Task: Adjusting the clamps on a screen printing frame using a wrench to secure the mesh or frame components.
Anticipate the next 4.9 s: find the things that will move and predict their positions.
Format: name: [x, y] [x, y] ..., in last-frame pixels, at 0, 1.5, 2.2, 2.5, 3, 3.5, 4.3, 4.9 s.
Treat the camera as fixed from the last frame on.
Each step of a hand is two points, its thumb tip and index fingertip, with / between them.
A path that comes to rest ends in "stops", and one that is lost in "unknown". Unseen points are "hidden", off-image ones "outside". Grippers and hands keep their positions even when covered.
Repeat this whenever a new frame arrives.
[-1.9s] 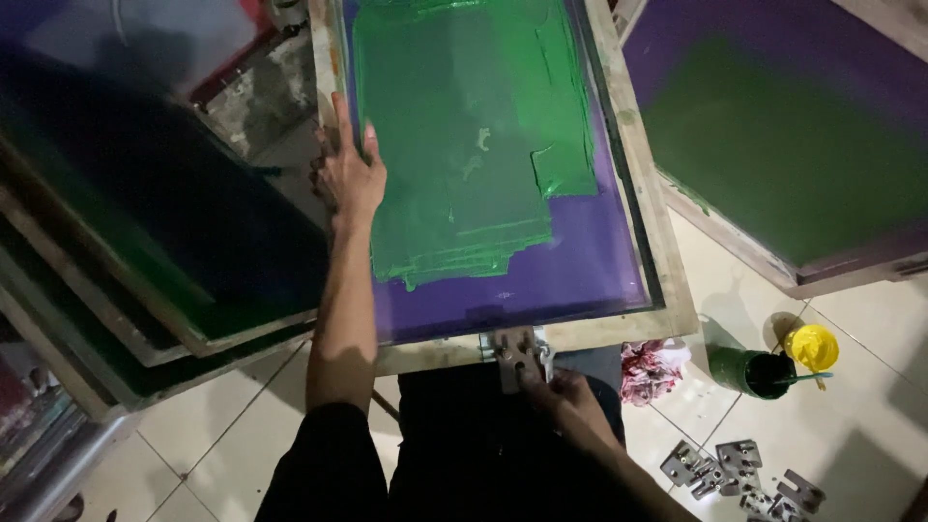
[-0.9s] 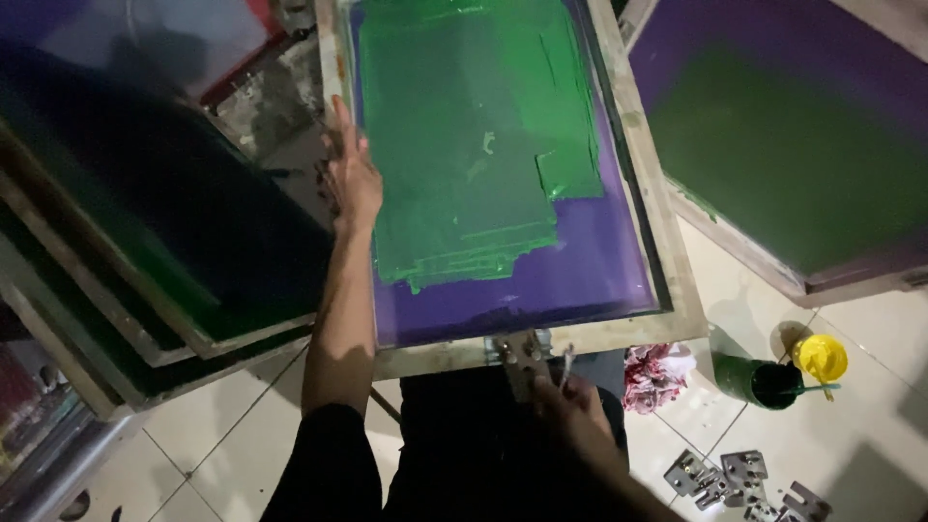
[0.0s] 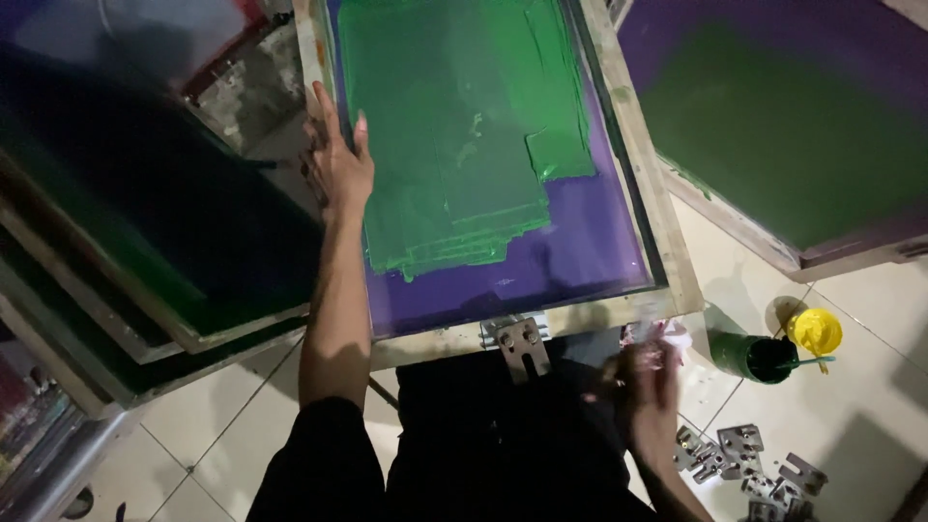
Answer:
small steel wrench: [638, 355] [632, 372] [528, 381] [546, 366] [540, 367] [598, 382] [559, 354] [545, 352]
slotted metal clamp bracket: [523, 349] [523, 349] [523, 349] [523, 349] [523, 349] [523, 349] [513, 359] [501, 365]
left hand: [362, 119]/[318, 87] [356, 120]/[314, 91] [357, 119]/[313, 90] [357, 119]/[312, 89] [362, 115]/[307, 88] [355, 117]/[300, 91] stops
right hand: [635, 355]/[627, 349] [613, 393]/[618, 391] [575, 393]/[560, 397] [574, 392]/[572, 384] [563, 387]/[575, 367] [581, 383]/[601, 357] [535, 361]/[523, 363] [524, 360]/[510, 363]

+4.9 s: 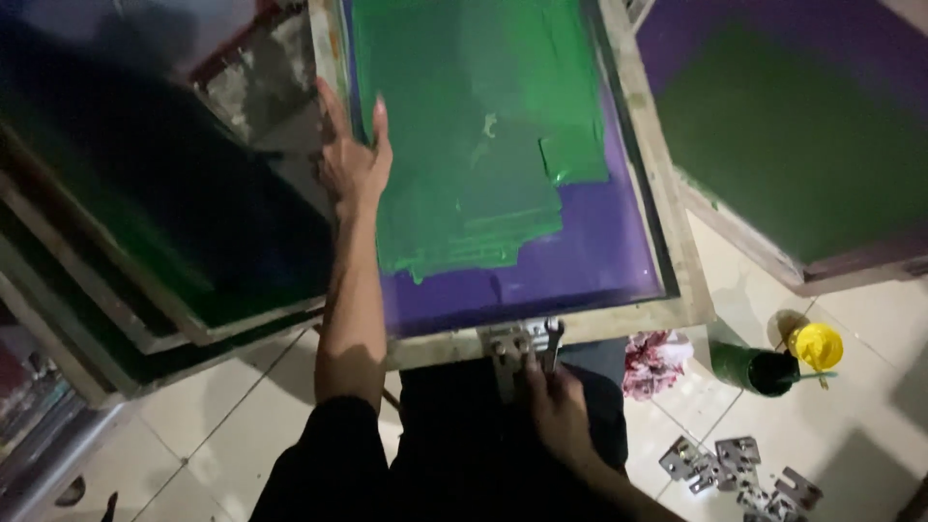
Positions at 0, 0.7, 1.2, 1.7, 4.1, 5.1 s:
small steel wrench: [552, 351] [554, 349] [530, 341] [528, 348] hidden [589, 218]
left hand: [376, 98]/[314, 73] [373, 100]/[315, 73] [372, 96]/[314, 71] [376, 99]/[320, 78] [409, 100]/[352, 60] [374, 90]/[337, 59]
right hand: [531, 358]/[516, 360] [533, 361]/[521, 372] [523, 359]/[510, 368] [509, 360]/[502, 380] unknown

